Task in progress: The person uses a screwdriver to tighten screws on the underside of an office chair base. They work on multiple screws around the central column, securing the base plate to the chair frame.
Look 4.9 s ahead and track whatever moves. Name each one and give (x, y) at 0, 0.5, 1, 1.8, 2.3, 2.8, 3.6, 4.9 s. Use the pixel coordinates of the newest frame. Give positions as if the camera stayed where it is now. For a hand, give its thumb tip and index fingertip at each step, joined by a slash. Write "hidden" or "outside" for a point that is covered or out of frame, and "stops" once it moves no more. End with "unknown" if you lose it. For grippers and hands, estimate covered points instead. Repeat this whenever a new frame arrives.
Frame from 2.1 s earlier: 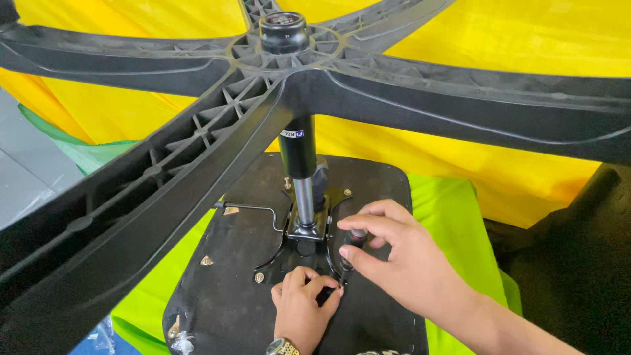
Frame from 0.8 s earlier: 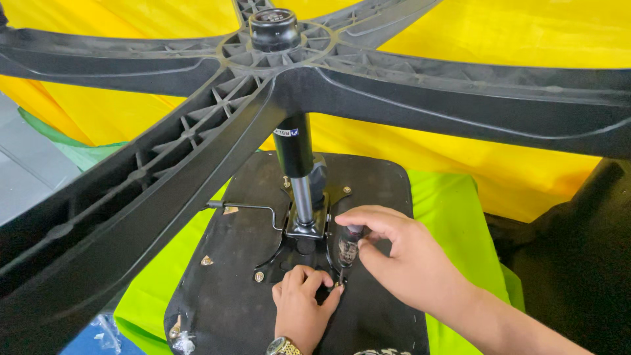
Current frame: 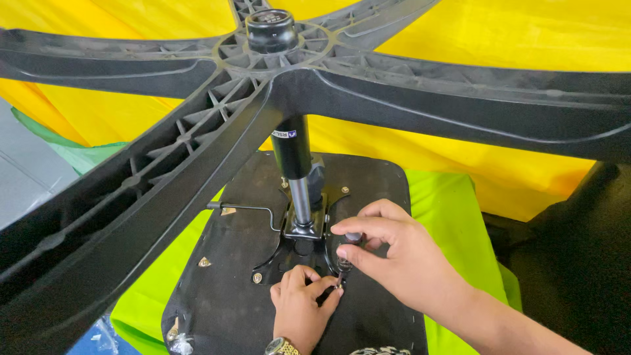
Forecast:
right hand: (344, 254)/(336, 233) (347, 250)/(340, 222) (346, 252)/(338, 226) (348, 248)/(337, 217) (350, 249)/(336, 220) (349, 244)/(338, 219) (338, 251)/(334, 224) (347, 241)/(335, 213)

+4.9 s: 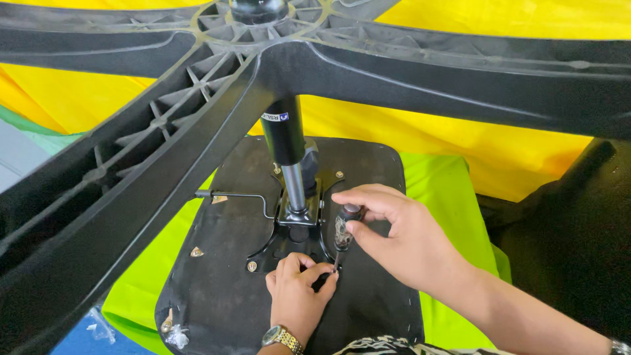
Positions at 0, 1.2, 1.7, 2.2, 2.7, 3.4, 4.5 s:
right hand: (350, 229)/(337, 200) (348, 236)/(336, 215) (349, 233)/(336, 208) (355, 229)/(337, 199) (356, 226)/(340, 190) (347, 233)/(336, 208) (348, 231)/(335, 211)

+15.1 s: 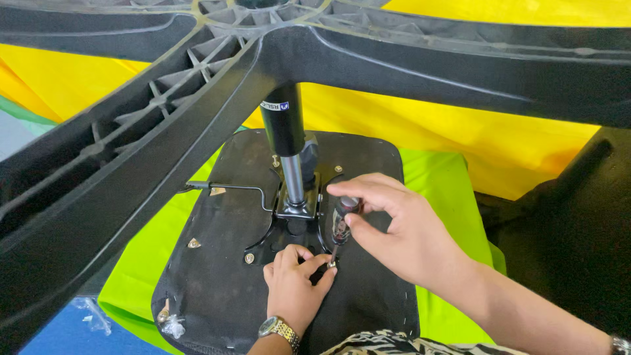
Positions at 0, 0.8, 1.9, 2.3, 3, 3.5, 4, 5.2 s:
right hand: (351, 222)/(332, 193) (342, 230)/(334, 200) (344, 227)/(337, 197) (358, 221)/(344, 187) (349, 228)/(340, 206) (351, 227)/(335, 203) (361, 218)/(338, 193) (340, 221)/(330, 193)

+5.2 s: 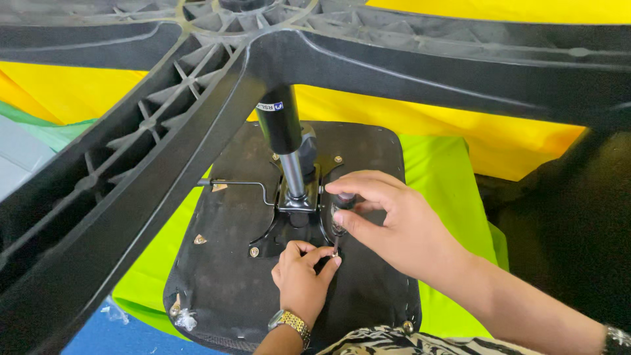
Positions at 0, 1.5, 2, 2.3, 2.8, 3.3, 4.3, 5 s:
left hand: (339, 262)/(332, 250) (345, 267)/(333, 254) (345, 269)/(335, 253) (347, 265)/(336, 257) (347, 267)/(335, 260) (347, 266)/(335, 257) (345, 265)/(338, 256) (344, 270)/(342, 261)
right hand: (343, 218)/(332, 190) (335, 219)/(323, 195) (340, 218)/(327, 198) (344, 216)/(324, 194) (349, 214)/(327, 192) (348, 213)/(328, 190) (354, 211)/(334, 190) (356, 217)/(336, 192)

